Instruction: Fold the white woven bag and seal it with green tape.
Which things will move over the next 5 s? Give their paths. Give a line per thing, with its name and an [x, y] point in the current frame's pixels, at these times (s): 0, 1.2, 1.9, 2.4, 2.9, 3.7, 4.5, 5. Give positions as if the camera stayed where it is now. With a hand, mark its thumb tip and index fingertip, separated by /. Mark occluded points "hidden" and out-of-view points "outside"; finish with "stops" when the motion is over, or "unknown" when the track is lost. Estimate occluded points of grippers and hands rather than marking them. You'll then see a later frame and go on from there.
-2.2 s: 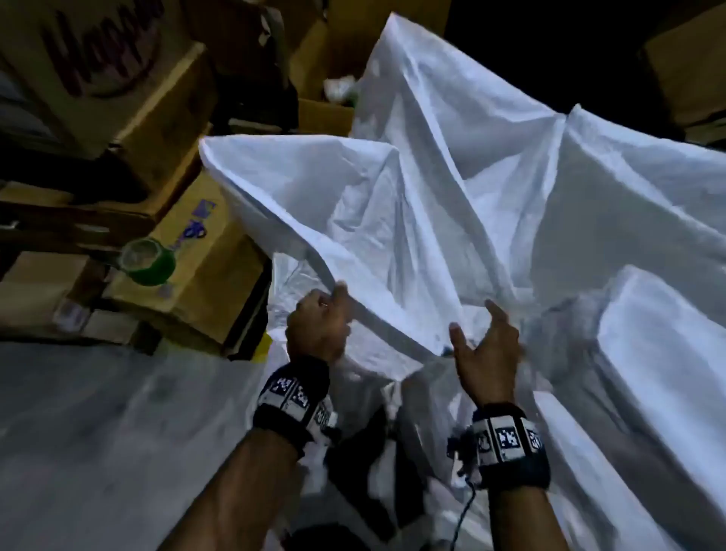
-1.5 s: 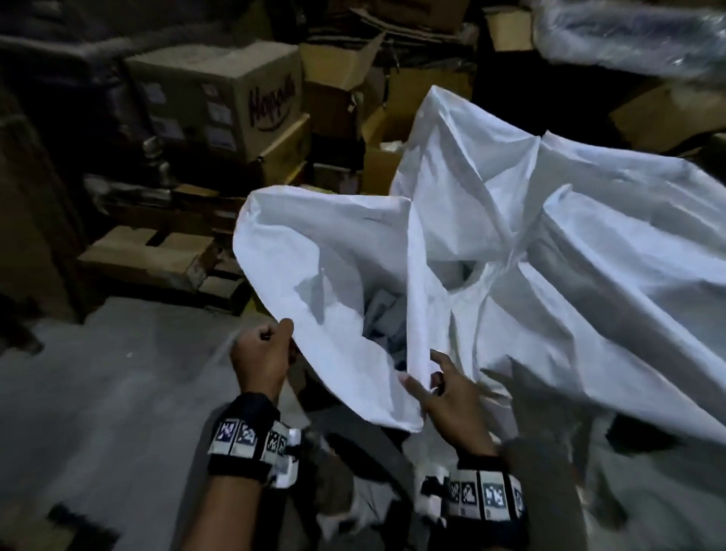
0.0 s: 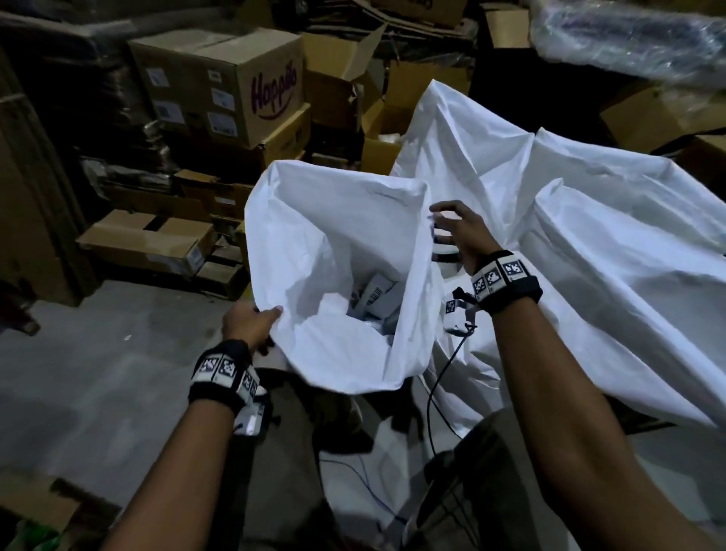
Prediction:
white woven bag: [340, 278] [327, 272] [314, 293] [323, 305] [351, 394] [362, 413] [362, 405] [335, 315]
left hand: [281, 308]/[275, 321] [113, 249]/[132, 268] [152, 267]/[164, 283] [102, 317]/[120, 349] [155, 413]/[147, 403] [114, 452]/[126, 420] [119, 444]/[122, 427] [30, 302]/[22, 294]
right hand: [432, 219]/[432, 211] [491, 227]/[501, 221] [445, 323]/[460, 323] [529, 328]/[527, 315] [566, 423]/[553, 401] [595, 442]/[585, 427] [577, 434]/[586, 394] unknown

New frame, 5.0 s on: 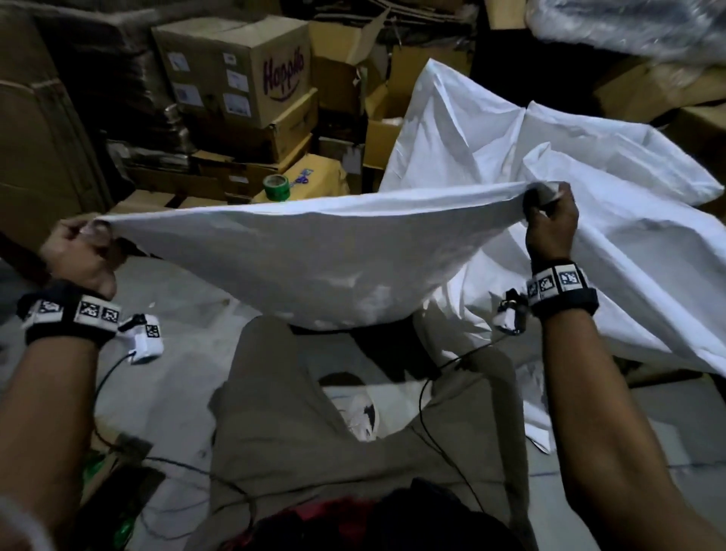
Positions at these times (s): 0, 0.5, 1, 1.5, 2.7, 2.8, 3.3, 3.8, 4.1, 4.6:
white woven bag: [340, 256] [322, 257] [330, 306] [341, 323] [351, 338] [354, 334] [362, 328] [367, 343] [360, 350] [365, 349]
left hand: [97, 228]/[92, 218] [98, 264]/[96, 247] [120, 334]/[118, 327] [136, 339]/[133, 338] [171, 347]/[181, 348] [175, 335]/[181, 343] [183, 311]/[178, 321] [190, 375]/[179, 397] [173, 389]/[161, 400] [203, 427]/[220, 410]

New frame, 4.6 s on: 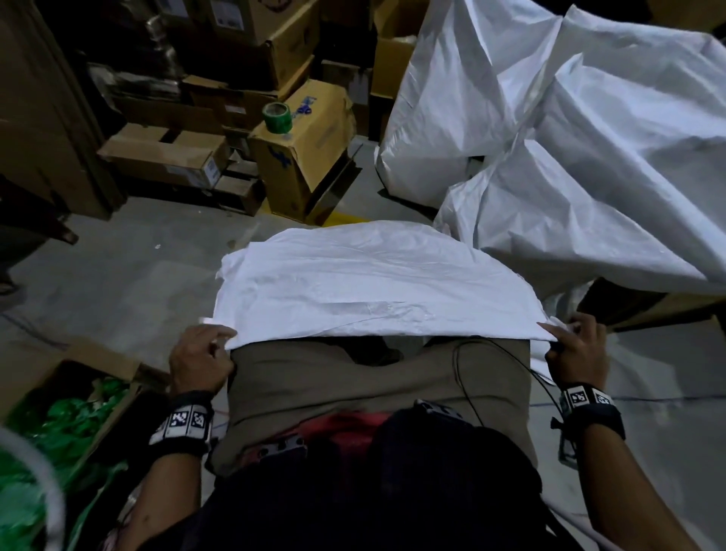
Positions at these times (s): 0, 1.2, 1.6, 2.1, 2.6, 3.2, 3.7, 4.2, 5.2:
white woven bag: [374, 284] [369, 261] [375, 280] [374, 280] [353, 239] [332, 178] [343, 211] [341, 259] [353, 265]
left hand: [218, 355]/[232, 340] [196, 261]/[182, 272] [226, 317]/[214, 317] [234, 363]/[235, 329] [167, 209]/[168, 199] [123, 119]/[136, 136] [143, 174]/[155, 183] [173, 267]/[161, 279] [197, 285]/[187, 308]
right hand: [561, 352]/[545, 330] [547, 236]/[549, 252] [528, 303]/[541, 294] [527, 344]/[516, 305] [548, 235]/[542, 228] [521, 136]/[518, 129] [518, 189]/[510, 195] [505, 262]/[518, 271] [513, 293]/[531, 293]

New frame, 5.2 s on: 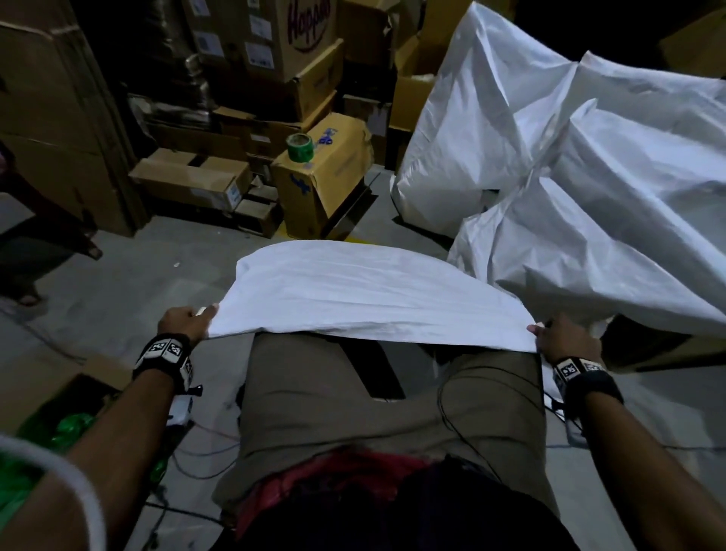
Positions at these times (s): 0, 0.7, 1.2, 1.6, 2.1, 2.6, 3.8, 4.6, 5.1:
left hand: [215, 306]/[204, 329] [324, 325]/[321, 301] [331, 327]/[332, 319] [306, 336]/[315, 318] [296, 320]/[296, 309] [262, 307]/[269, 304] [244, 281]/[224, 303] [231, 303]/[246, 327] [223, 286]/[211, 287]
right hand: [531, 328]/[550, 329] [530, 332]/[530, 332] [428, 320]/[423, 302] [394, 316]/[382, 309] [468, 310]/[461, 309] [515, 359]/[503, 342] [521, 335]/[504, 329] [529, 334]/[509, 314] [514, 328]/[513, 308]

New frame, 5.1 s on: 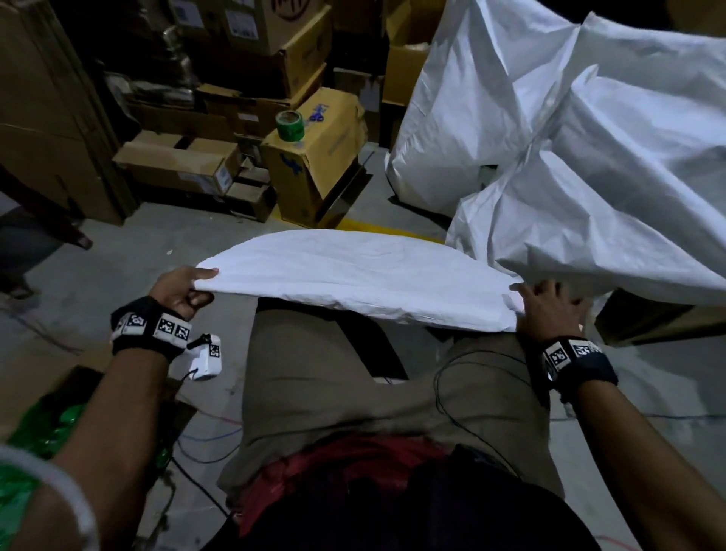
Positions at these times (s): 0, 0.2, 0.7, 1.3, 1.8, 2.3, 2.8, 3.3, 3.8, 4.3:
white woven bag: [365, 276] [369, 271] [369, 267] [379, 260] [376, 276] [361, 234] [346, 223] [350, 260] [355, 260] [352, 265]
left hand: [217, 273]/[204, 275] [216, 270]/[203, 271] [205, 237]/[200, 250] [348, 258]/[344, 259] [375, 285]/[364, 268] [321, 221]/[336, 208] [318, 257]/[327, 242] [326, 308]/[336, 301] [335, 294]/[339, 296] [327, 283]/[326, 288]
right hand: [515, 307]/[514, 287] [450, 305]/[445, 275] [425, 301]/[421, 291] [414, 267]/[412, 260] [413, 270]/[409, 276] [424, 257]/[416, 228] [417, 258]/[398, 235] [425, 307]/[415, 294] [421, 303]/[412, 291] [421, 306]/[421, 282]

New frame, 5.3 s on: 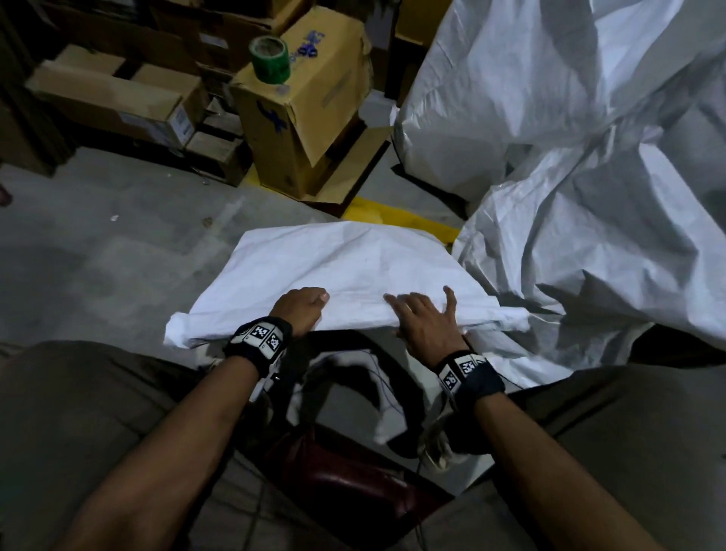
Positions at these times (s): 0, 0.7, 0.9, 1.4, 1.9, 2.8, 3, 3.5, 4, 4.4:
white woven bag: [349, 278] [354, 273] [346, 277] [340, 298] [326, 291] [303, 303] [314, 301] [318, 309] [309, 308] [309, 306]
left hand: [321, 293]/[314, 311] [273, 320]/[279, 296] [263, 315]/[263, 297] [258, 327]/[254, 311] [324, 324]/[322, 302] [299, 336]/[303, 321] [308, 360]/[316, 336] [305, 364]/[318, 323] [315, 341]/[311, 320] [314, 356]/[322, 325]
right hand: [402, 337]/[392, 302] [427, 305]/[418, 297] [425, 294]/[437, 280] [415, 340]/[391, 294] [389, 317]/[375, 301] [423, 357]/[424, 291] [366, 357]/[360, 316] [369, 334]/[365, 328] [344, 357]/[346, 326] [353, 343]/[349, 331]

